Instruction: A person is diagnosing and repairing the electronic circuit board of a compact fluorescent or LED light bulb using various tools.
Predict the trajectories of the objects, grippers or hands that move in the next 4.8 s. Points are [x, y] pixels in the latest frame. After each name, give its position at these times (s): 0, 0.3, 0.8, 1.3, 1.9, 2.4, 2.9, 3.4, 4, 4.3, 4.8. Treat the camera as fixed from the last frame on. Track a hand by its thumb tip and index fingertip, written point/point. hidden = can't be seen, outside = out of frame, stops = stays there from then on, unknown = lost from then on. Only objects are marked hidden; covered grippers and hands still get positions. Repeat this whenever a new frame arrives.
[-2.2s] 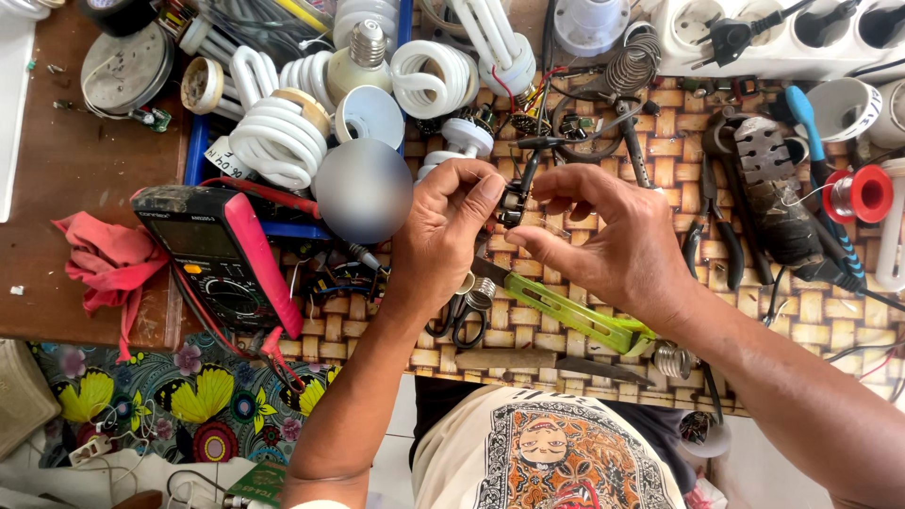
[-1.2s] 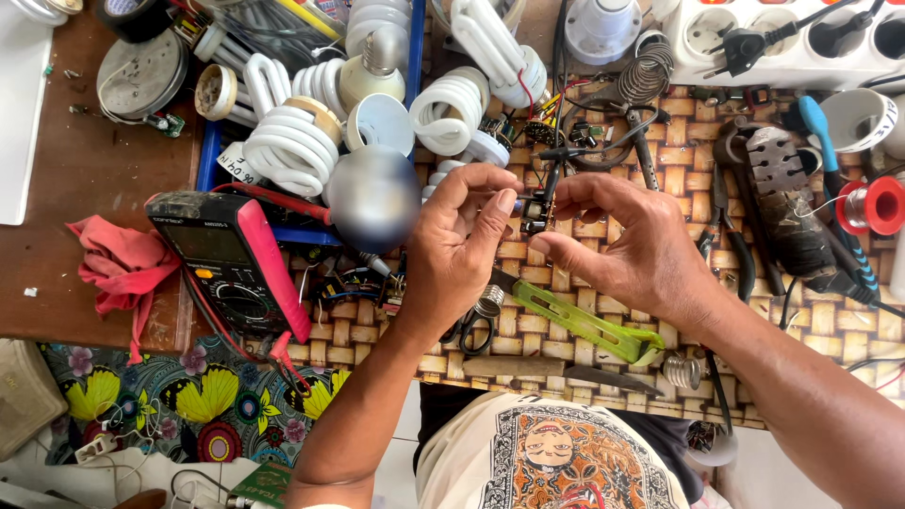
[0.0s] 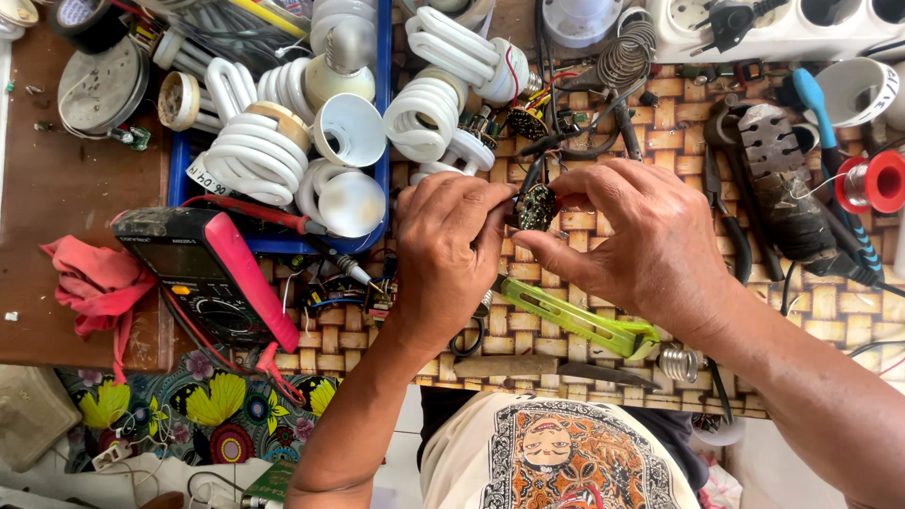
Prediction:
small round circuit board: [534, 208] [533, 207] [530, 209] [529, 207] [531, 210] [528, 215] [542, 186] [518, 192] [509, 187] [510, 187] [502, 191]
left hand: [504, 201]/[510, 188] [501, 195]/[505, 190] [492, 198]/[508, 193] [487, 200]/[509, 196] [497, 207]/[511, 198] [500, 203]/[512, 199] [528, 230]/[528, 214] [495, 200]/[500, 185] [479, 192]/[491, 177] [484, 192]/[497, 183] [503, 204]/[501, 204]
right hand: [516, 236]/[560, 201] [519, 236]/[554, 178] [537, 227]/[537, 174] [544, 234]/[546, 188] [541, 247]/[555, 194] [544, 250]/[548, 200] [537, 224]/[572, 187] [554, 196]/[548, 182] [563, 163]/[573, 140] [556, 174]/[564, 145] [563, 176]/[563, 159]

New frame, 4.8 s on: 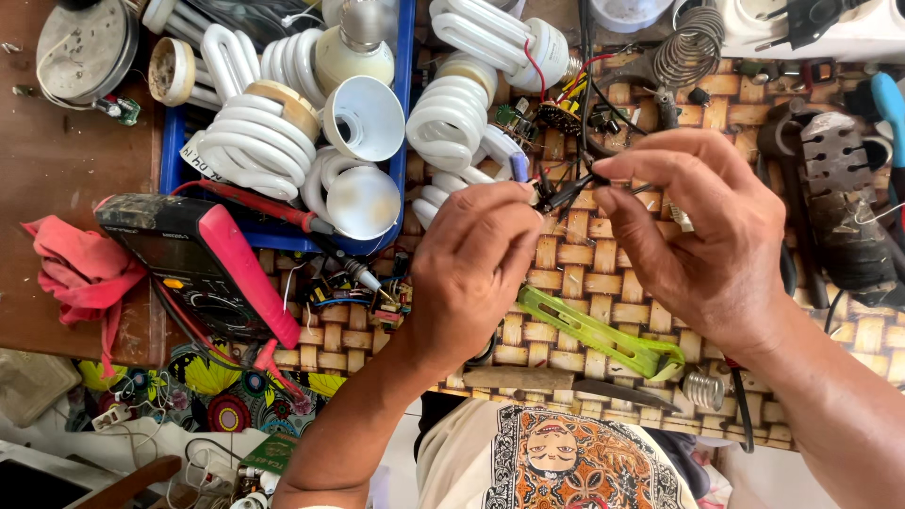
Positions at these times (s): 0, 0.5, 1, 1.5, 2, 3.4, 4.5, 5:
small round circuit board: [534, 202] [558, 211] [558, 211] [552, 211] [554, 209] [536, 203] [560, 211] [562, 223]
left hand: [533, 216]/[533, 218] [556, 270]/[568, 248] [561, 270]/[567, 253] [547, 269]/[555, 250] [548, 260]/[551, 242] [537, 232]/[531, 222] [540, 221]/[525, 201] [520, 205]/[536, 184]
right hand: [606, 189]/[607, 169] [580, 225]/[586, 206] [592, 221]/[601, 215] [590, 233]/[603, 228] [594, 232]/[590, 217] [586, 212]/[596, 208] [550, 238]/[587, 188] [565, 250]/[580, 189]

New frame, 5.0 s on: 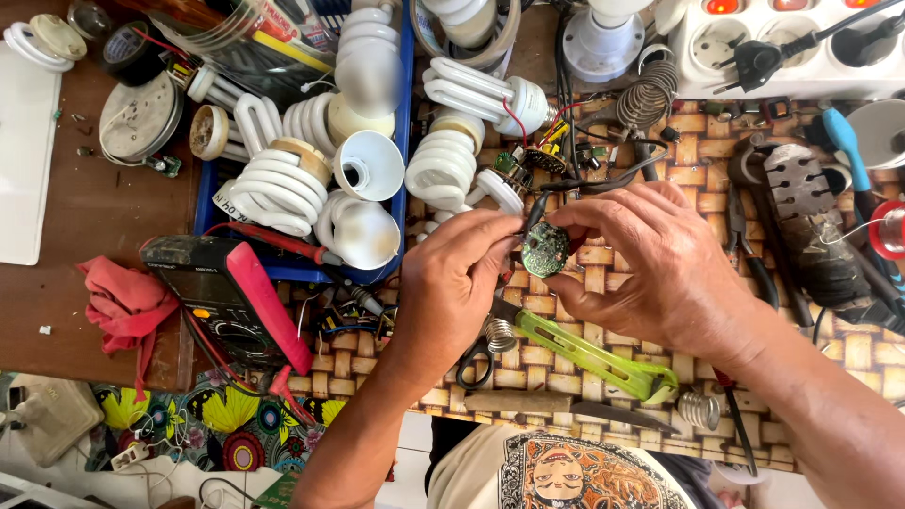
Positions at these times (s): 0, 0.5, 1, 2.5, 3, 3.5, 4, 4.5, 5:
small round circuit board: [544, 250] [548, 255] [544, 256] [562, 274] [562, 272] [560, 268] [556, 258] [564, 255] [561, 245]
black alligator clip lead: [561, 185] [561, 185] [561, 185] [561, 217] [559, 212] [567, 206] [568, 184] stops
left hand: [506, 236]/[519, 217] [513, 243]/[523, 229] [508, 248]/[519, 232] [553, 230]/[545, 217] [550, 224]/[553, 211] [560, 225]/[556, 206] [546, 213]/[555, 206] [552, 217]/[552, 218] [547, 210]/[556, 194]
right hand: [550, 275]/[558, 220] [559, 274]/[558, 228] [550, 282]/[554, 230] [585, 295]/[556, 242] [584, 289]/[569, 245] [580, 295]/[573, 245] [558, 285]/[561, 232] [564, 281]/[565, 230] [587, 267]/[582, 215]

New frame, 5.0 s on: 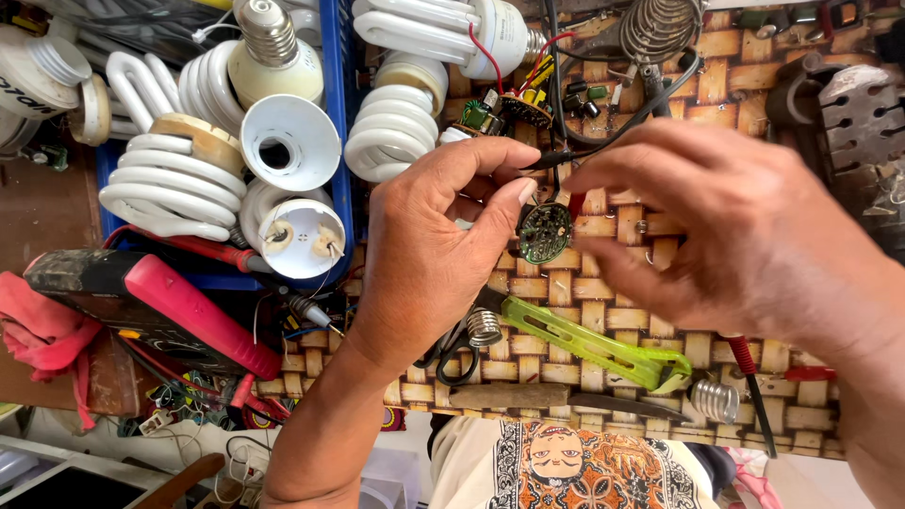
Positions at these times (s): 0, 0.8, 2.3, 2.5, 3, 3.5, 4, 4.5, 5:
small round circuit board: [544, 232] [541, 231] [556, 229] [556, 234] [564, 234] [570, 238] [583, 233] stops
left hand: [524, 185]/[535, 164] [523, 182]/[510, 189] [543, 188]/[514, 192] [541, 187]/[516, 193] [514, 180]/[542, 155] [523, 211]/[563, 178] [570, 254]/[536, 225] [538, 243]/[509, 248] [529, 249]/[502, 251]
right hand: [578, 256]/[571, 189] [680, 129]/[675, 139] [570, 262]/[564, 178] [577, 268]/[561, 187] [590, 271]/[569, 189] [601, 274]/[580, 190] [615, 260]/[592, 196] [623, 256]/[602, 195] [641, 256]/[614, 179]

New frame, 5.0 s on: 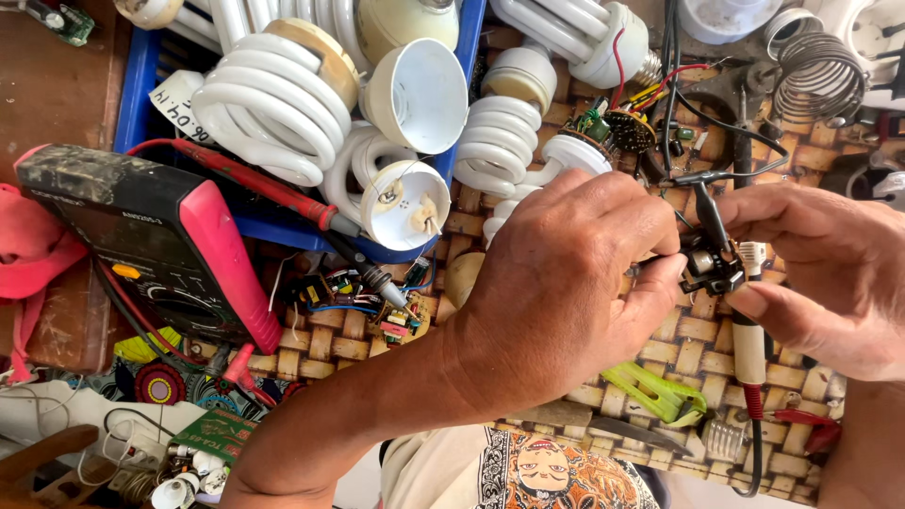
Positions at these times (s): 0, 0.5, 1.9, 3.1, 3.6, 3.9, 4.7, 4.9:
small round circuit board: [711, 262] [679, 259] [664, 258] [697, 255] [694, 247] stops
left hand: [667, 264]/[653, 261] [700, 227]/[676, 226] [664, 220]/[664, 210] [704, 219]/[700, 218] [690, 216]/[695, 214] [699, 222]/[703, 220] stops
right hand: [735, 292]/[712, 214] [668, 307]/[694, 218] outside unknown

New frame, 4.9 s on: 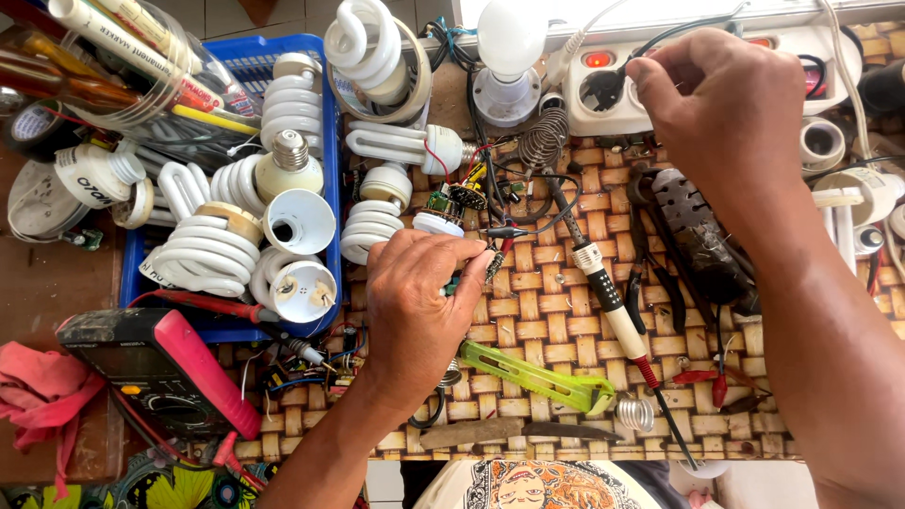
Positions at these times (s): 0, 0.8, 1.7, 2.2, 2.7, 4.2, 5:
small round circuit board: [491, 266] [489, 263] [477, 263] [472, 251] [471, 247] [455, 244] [445, 245]
black power plug: [604, 89] [604, 89] [619, 78] [621, 70] [609, 84] [597, 90] [597, 90]
black alligator clip lead: [503, 232] [507, 221] [472, 204] stops
left hand: [486, 253]/[482, 253] [497, 252]/[493, 254] [461, 241]/[458, 240] [452, 232]/[449, 228] [453, 229]/[450, 227] [436, 223]/[435, 226] [425, 219]/[424, 225]
right hand: [626, 66]/[643, 80] [535, 204]/[534, 196] [629, 46]/[646, 65] [624, 48]/[648, 65] [610, 65]/[643, 78] [587, 158]/[600, 154] [528, 257]/[508, 243]

